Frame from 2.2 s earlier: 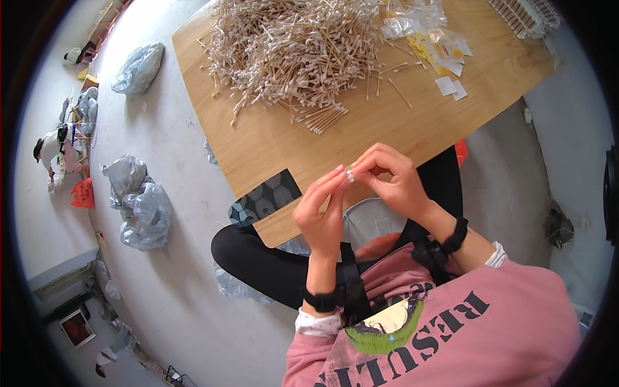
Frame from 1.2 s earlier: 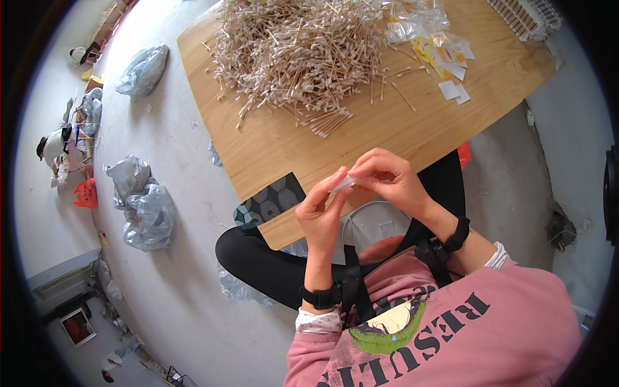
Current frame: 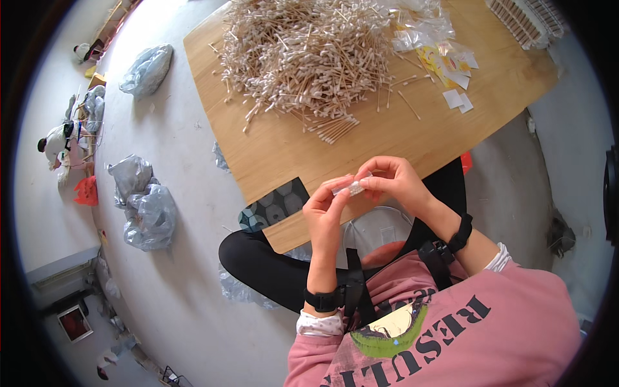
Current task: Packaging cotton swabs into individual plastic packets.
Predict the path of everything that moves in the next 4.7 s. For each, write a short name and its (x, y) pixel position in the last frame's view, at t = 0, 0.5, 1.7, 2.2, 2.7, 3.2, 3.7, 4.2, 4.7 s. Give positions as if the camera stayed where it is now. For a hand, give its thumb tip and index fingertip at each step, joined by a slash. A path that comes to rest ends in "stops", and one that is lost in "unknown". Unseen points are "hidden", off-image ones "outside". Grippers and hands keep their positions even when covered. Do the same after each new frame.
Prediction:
filled packet of cotton swabs: (352, 189) (350, 191) (362, 194) (379, 253) (396, 271) (403, 283) (410, 307) (417, 282) (411, 274)
left hand: (347, 190)/(349, 179) (342, 193)/(346, 183) (371, 197)/(354, 182) (389, 265)/(370, 241) (402, 294)/(373, 259) (369, 295)/(373, 261) (380, 301)/(380, 281) (380, 294)/(380, 286) (401, 295)/(393, 259)
right hand: (362, 181)/(360, 178) (361, 183)/(357, 181) (379, 187)/(379, 187) (387, 232)/(393, 223) (417, 237)/(422, 229) (428, 292)/(448, 265) (417, 350)/(436, 342) (446, 246)/(446, 244) (403, 226)/(401, 241)

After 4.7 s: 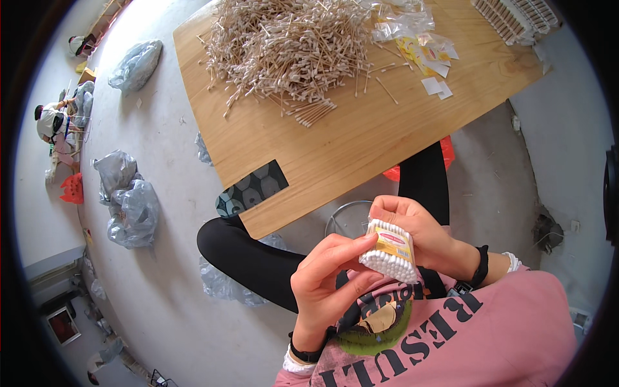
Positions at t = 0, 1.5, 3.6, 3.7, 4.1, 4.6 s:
filled packet of cotton swabs: (390, 251) (381, 210) hidden hidden (509, 194) (356, 261)
left hand: (380, 274)/(368, 231) (506, 351)/(513, 341) (212, 290)/(221, 303) (233, 294)/(238, 302) (258, 297)/(248, 296) (317, 280)/(298, 245)
right hand: (379, 203)/(377, 219) (397, 174)/(398, 180) unknown

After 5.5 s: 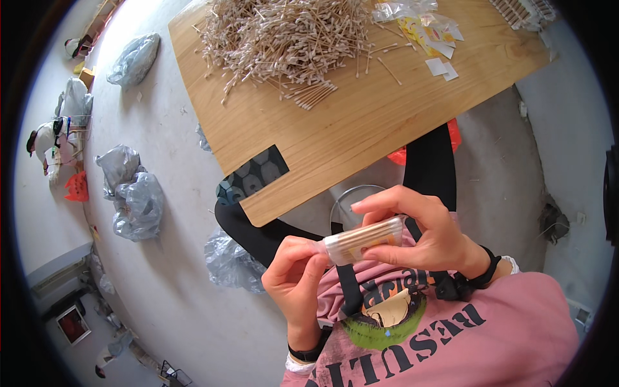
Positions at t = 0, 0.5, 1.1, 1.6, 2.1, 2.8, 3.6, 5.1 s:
filled packet of cotton swabs: (363, 242) (370, 251) (357, 236) (357, 260) (383, 262) (395, 260) (399, 259) (390, 245)
left hand: (326, 256)/(319, 246) (333, 261)/(327, 263) (349, 275)/(349, 279) (341, 278)/(293, 265) (368, 290)/(335, 267) (348, 278)/(355, 262) (356, 285)/(356, 268) (361, 268)/(356, 256)
right hand: (366, 256)/(357, 219) (378, 262)/(392, 247) (375, 245)/(380, 196) (378, 263)/(353, 229) (406, 240)/(410, 226) (401, 227)/(412, 226) (410, 216)/(415, 219) (413, 218)/(427, 214)

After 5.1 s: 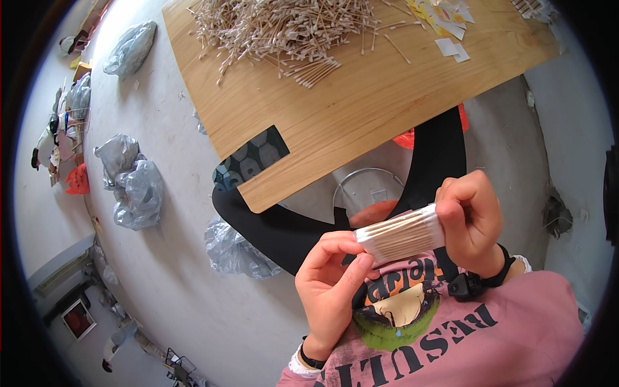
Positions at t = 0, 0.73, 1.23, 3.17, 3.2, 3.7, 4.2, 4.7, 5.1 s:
filled packet of cotton swabs: (400, 237) (393, 242) (397, 249) (338, 122) (338, 121) (346, 132) (346, 134) (347, 129) (452, 63)
left hand: (367, 261)/(362, 247) (362, 260)/(355, 251) (358, 279)/(345, 261) (293, 186)/(284, 157) (298, 178)/(288, 149) (336, 145)/(338, 133) (330, 147)/(330, 140) (330, 141)/(331, 131) (319, 134)/(325, 122)
right hand: (428, 207)/(442, 203) (409, 237)/(432, 224) (416, 194)/(424, 197) (357, 131)/(356, 127) (356, 130)/(356, 126) (349, 134)/(348, 132) (344, 138)/(344, 137) (350, 135)/(344, 128) (464, 62)/(461, 66)

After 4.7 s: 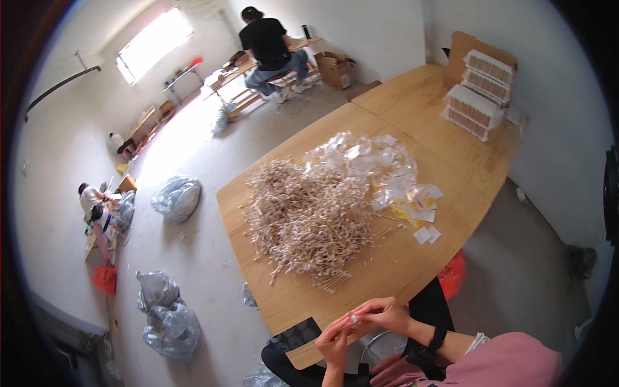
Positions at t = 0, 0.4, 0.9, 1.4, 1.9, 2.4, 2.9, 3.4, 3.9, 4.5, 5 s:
filled packet of cotton swabs: (354, 320) (419, 252) (459, 169) (454, 169) stops
empty clear plastic packet: hidden hidden hidden (411, 202) (416, 216) (363, 320) (353, 341) (358, 348) (357, 355) (374, 366) (374, 382)
yellow paper label: hidden hidden hidden (409, 206) (415, 217) (361, 317) (409, 243) (414, 228) stops
left hand: (348, 323)/(348, 317) (340, 320)/(344, 312) (348, 336)/(347, 331) (339, 336)/(341, 333) (349, 340)/(349, 335) (361, 323)/(365, 322) (354, 340)/(357, 338) (349, 362)/(343, 354) (354, 371)/(345, 364) (359, 383)/(361, 376) (365, 386)/(375, 384)
right hand: (359, 319)/(356, 315) (433, 239)/(433, 243) (448, 180)/(450, 173) (409, 207)/(413, 192) (421, 216)/(420, 218) (375, 324)/(374, 311) (412, 250)/(409, 247) (352, 339)/(354, 337) (360, 369)/(356, 358) (392, 367)/(390, 362) (388, 380)/(383, 382)

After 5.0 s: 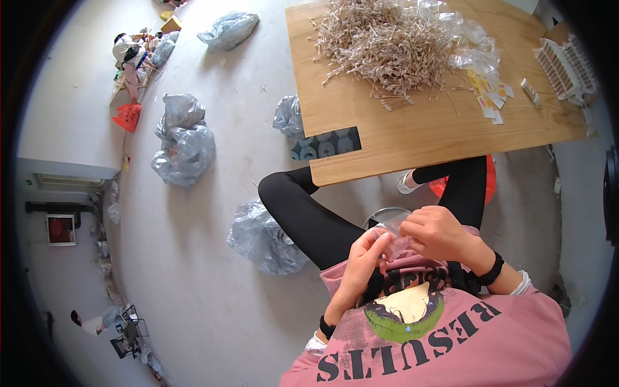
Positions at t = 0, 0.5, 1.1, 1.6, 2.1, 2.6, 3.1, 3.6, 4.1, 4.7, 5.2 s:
empty clear plastic packet: (396, 232) (399, 225) (381, 216) (358, 180) (340, 171) (301, 163) (310, 160) (308, 159) (315, 154) (304, 151) (304, 151)
small bunch of cotton swabs: (396, 102) (396, 102) (396, 102) (396, 102) (396, 102) (396, 102) (396, 102) (396, 102) (390, 104) (412, 134) (420, 138)
left hand: (384, 232)/(393, 238) (393, 237)/(397, 236) (394, 219)/(398, 223) (366, 185)/(360, 197) (359, 181)/(339, 157) (307, 170)/(298, 154) (310, 173)/(307, 134) (305, 172)/(309, 135) (312, 167)/(318, 133) (407, 108)/(393, 92) (396, 109)/(393, 103)
right hand: (411, 237)/(408, 235) (420, 230)/(409, 225) (397, 231)/(386, 213) (387, 175)/(382, 169) (354, 174)/(355, 165) (380, 178)/(379, 165) (423, 169)/(422, 155) (417, 133)/(412, 118) (392, 116)/(390, 109) (423, 147)/(417, 136) (430, 146)/(428, 138)

